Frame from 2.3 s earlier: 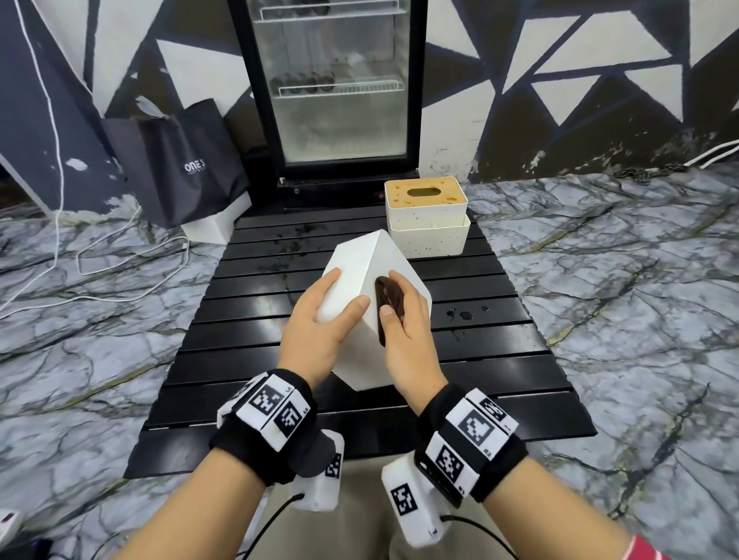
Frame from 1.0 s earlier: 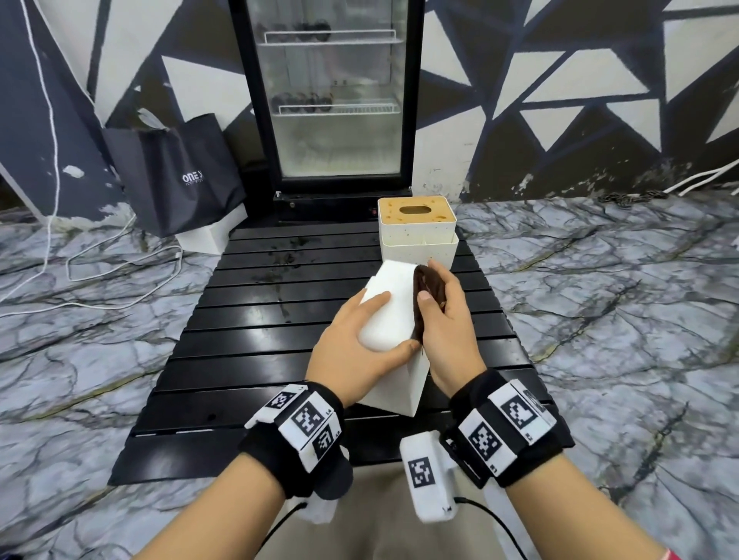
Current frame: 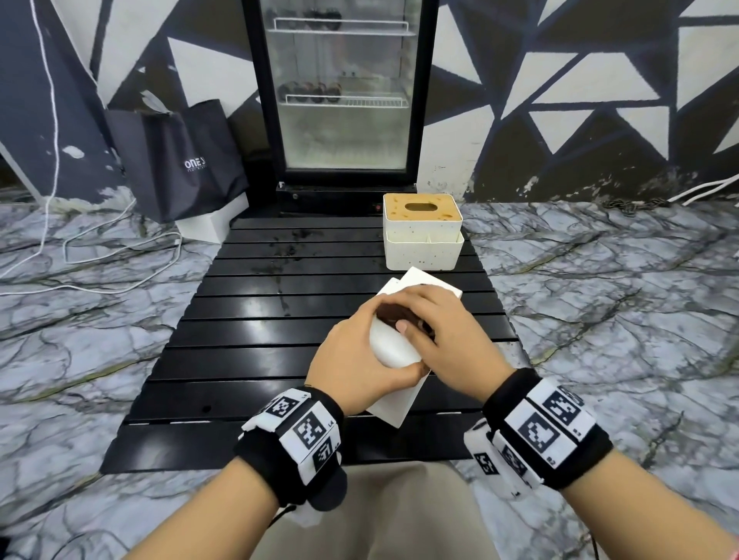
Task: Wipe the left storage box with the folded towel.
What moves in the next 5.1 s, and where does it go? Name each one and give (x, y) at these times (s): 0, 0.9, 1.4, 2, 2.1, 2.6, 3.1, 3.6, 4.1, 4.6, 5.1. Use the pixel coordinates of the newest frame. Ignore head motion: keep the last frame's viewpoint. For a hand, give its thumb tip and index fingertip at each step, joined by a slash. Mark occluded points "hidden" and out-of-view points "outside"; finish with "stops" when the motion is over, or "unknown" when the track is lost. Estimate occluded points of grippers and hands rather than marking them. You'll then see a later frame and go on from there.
white storage box with wooden lid: (406, 344) (359, 341) (355, 349) (364, 353) (364, 349) (363, 344) (365, 343) (365, 342) (374, 336) (372, 330) (370, 330)
folded dark brown towel: (398, 315) (436, 301) (402, 360) (411, 324) (399, 333) (400, 330) (399, 325) (398, 322) (411, 316) (396, 344) (385, 352)
left hand: (427, 364)/(410, 302) (317, 324)/(298, 267) (321, 299)/(297, 265) (388, 324)/(356, 290) (388, 321)/(362, 299) (384, 315)/(365, 296) (386, 316)/(366, 292) (386, 315)/(366, 291) (394, 305)/(362, 299) (384, 299)/(354, 261) (383, 308)/(348, 269)
right hand: (400, 323)/(381, 299) (437, 303)/(426, 277) (400, 360)/(383, 335) (399, 327)/(396, 304) (392, 336)/(384, 310) (396, 331)/(386, 304) (399, 330)/(387, 303) (398, 327)/(388, 299) (414, 325)/(404, 297) (392, 353)/(388, 326) (378, 364)/(372, 333)

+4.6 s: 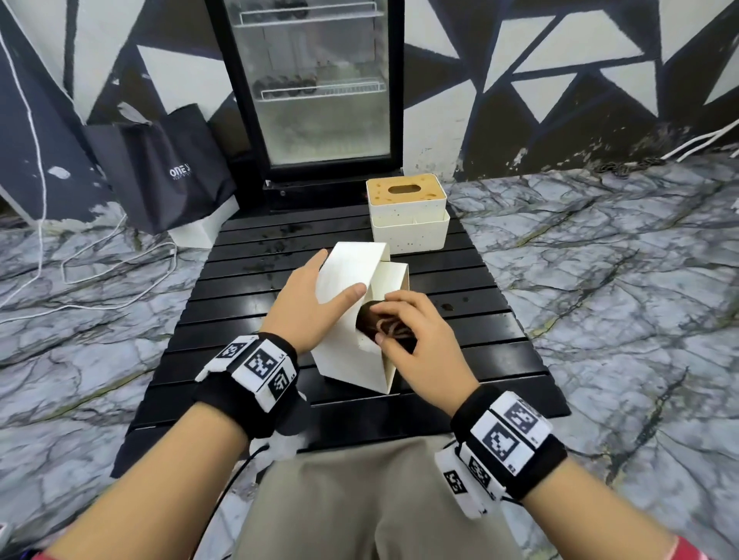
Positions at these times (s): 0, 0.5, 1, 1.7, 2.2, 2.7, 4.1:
white storage box with wooden lid: (359, 314) (358, 315) (357, 315) (357, 314) (358, 314) (358, 314) (342, 319)
left hand: (367, 282)/(336, 248) (367, 291)/(331, 257) (362, 289)/(328, 257) (361, 288)/(328, 256) (361, 288)/(328, 255) (362, 287)/(328, 256) (314, 283)/(321, 267)
right hand: (379, 334)/(373, 308) (367, 346)/(358, 317) (370, 347)/(360, 312) (363, 347)/(359, 308) (368, 346)/(360, 308) (388, 331)/(371, 303) (360, 323)/(343, 302)

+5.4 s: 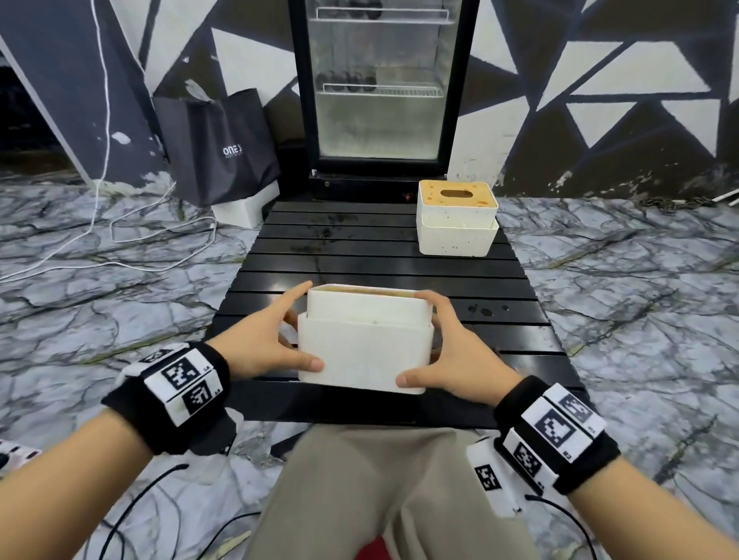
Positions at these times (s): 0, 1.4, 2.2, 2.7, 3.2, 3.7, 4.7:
white storage box with wooden lid: (366, 338) (388, 335) (388, 333) (387, 335) (385, 332) stops
folded dark brown towel: hidden (475, 370) (462, 361) (429, 303) (422, 315) (419, 329) (436, 316)
left hand: (322, 363)/(315, 279) (350, 366)/(339, 318) (380, 321)/(355, 286) (381, 304)/(350, 272) (379, 302)/(352, 266) (381, 301)/(351, 264) (368, 311)/(344, 266)
right hand: (398, 379)/(414, 290) (445, 348)/(455, 320) (467, 370)/(445, 351) (424, 308)/(409, 286) (427, 318)/(406, 300) (426, 330)/(404, 315) (445, 315)/(421, 297)

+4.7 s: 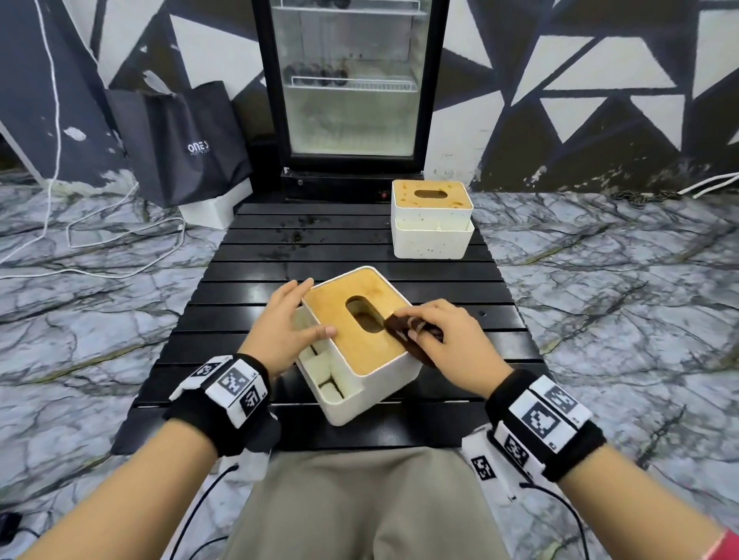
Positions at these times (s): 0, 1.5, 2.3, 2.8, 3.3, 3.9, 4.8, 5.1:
folded dark brown towel: (408, 331) (383, 365) (404, 313) (397, 330) (375, 347) (380, 342) (387, 303) (404, 314)
left hand: (336, 327)/(310, 277) (361, 323)/(339, 279) (352, 316)/(346, 275) (336, 322)/(301, 286) (331, 313)/(319, 279) (329, 308)/(313, 276) (347, 316)/(335, 295) (359, 338)/(355, 308)
right hand: (418, 329)/(391, 311) (391, 369)/(365, 353) (406, 314)/(387, 297) (400, 332)/(378, 313) (384, 354)/(364, 339) (385, 345)/(365, 328) (392, 307)/(374, 290) (405, 314)/(388, 297)

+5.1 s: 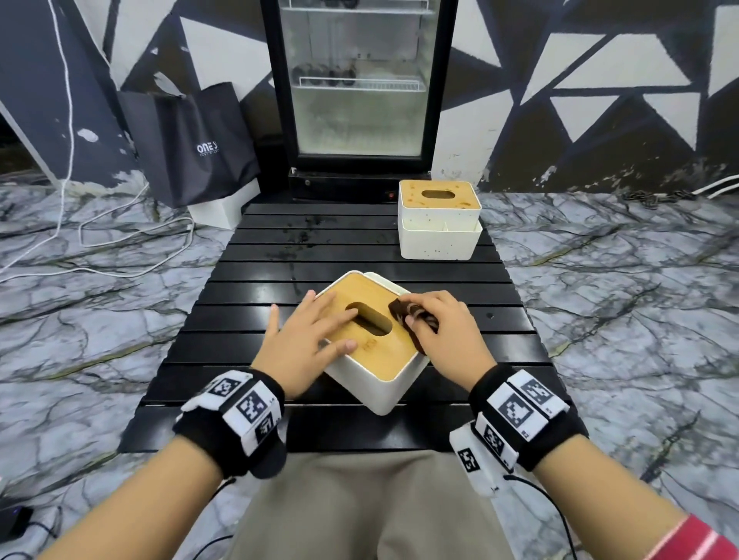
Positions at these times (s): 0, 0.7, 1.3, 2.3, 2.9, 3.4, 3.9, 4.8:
white storage box with wooden lid: (371, 339) (366, 344) (366, 345) (367, 346) (368, 344) (369, 341) (370, 341) (337, 328)
folded dark brown towel: (410, 315) (371, 338) (376, 307) (378, 303) (411, 320) (438, 332) (444, 375) hidden
left hand: (365, 339)/(361, 309) (349, 318)/(339, 290) (345, 312)/(337, 282) (352, 314)/(341, 285) (360, 356)/(351, 312) (331, 342)/(331, 311) (333, 347)/(331, 313) (302, 375)/(297, 330)
right hand: (411, 316)/(394, 298) (378, 352)/(358, 323) (392, 304)/(363, 288) (393, 302)/(366, 287) (414, 319)/(386, 302) (443, 335)/(416, 309) (456, 393)/(438, 363) (379, 361)/(375, 321)

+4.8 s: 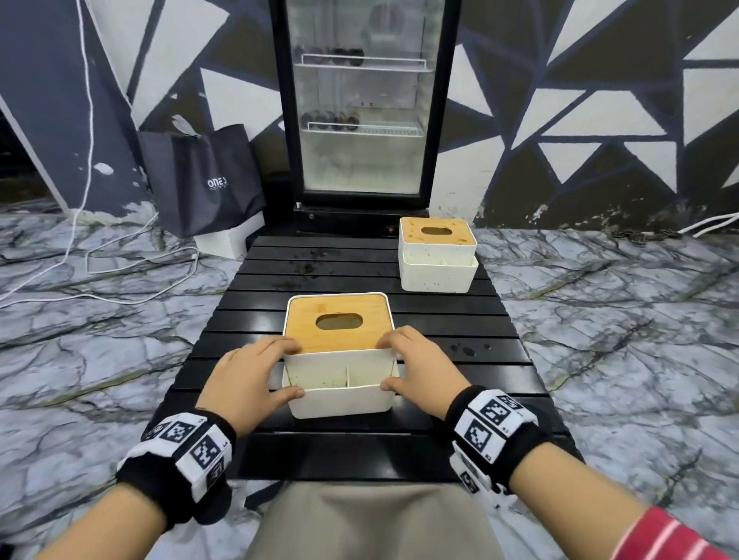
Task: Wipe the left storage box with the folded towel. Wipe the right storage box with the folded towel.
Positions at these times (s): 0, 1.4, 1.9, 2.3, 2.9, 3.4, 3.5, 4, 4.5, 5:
white storage box with wooden lid: (339, 352) (295, 250) stops
speckled white storage box with stained wooden lid: (438, 254) (438, 254) (438, 254) (431, 252) (432, 254) (417, 282) (409, 294) (377, 342) (371, 370) (371, 367)
folded dark brown towel: hidden hidden hidden hidden (463, 418) (463, 418) (463, 418) (463, 418) (457, 409) (453, 400)
left hand: (306, 397)/(302, 354) (264, 260)/(264, 237) (283, 253)/(279, 225) (382, 259)/(381, 231) (410, 263)/(417, 238) (390, 294)/(400, 267) (380, 312)/(390, 282) (339, 372)/(351, 333) (324, 408)/(341, 364) (404, 386)/(391, 341)
right hand: (380, 384)/(376, 346) (318, 260)/(319, 239) (333, 255)/(334, 227) (434, 254)/(438, 230) (459, 268)/(457, 243) (451, 299)/(445, 271) (445, 315)/(437, 286) (419, 374)/(407, 336) (412, 412)/(401, 368) (452, 403)/(445, 372)

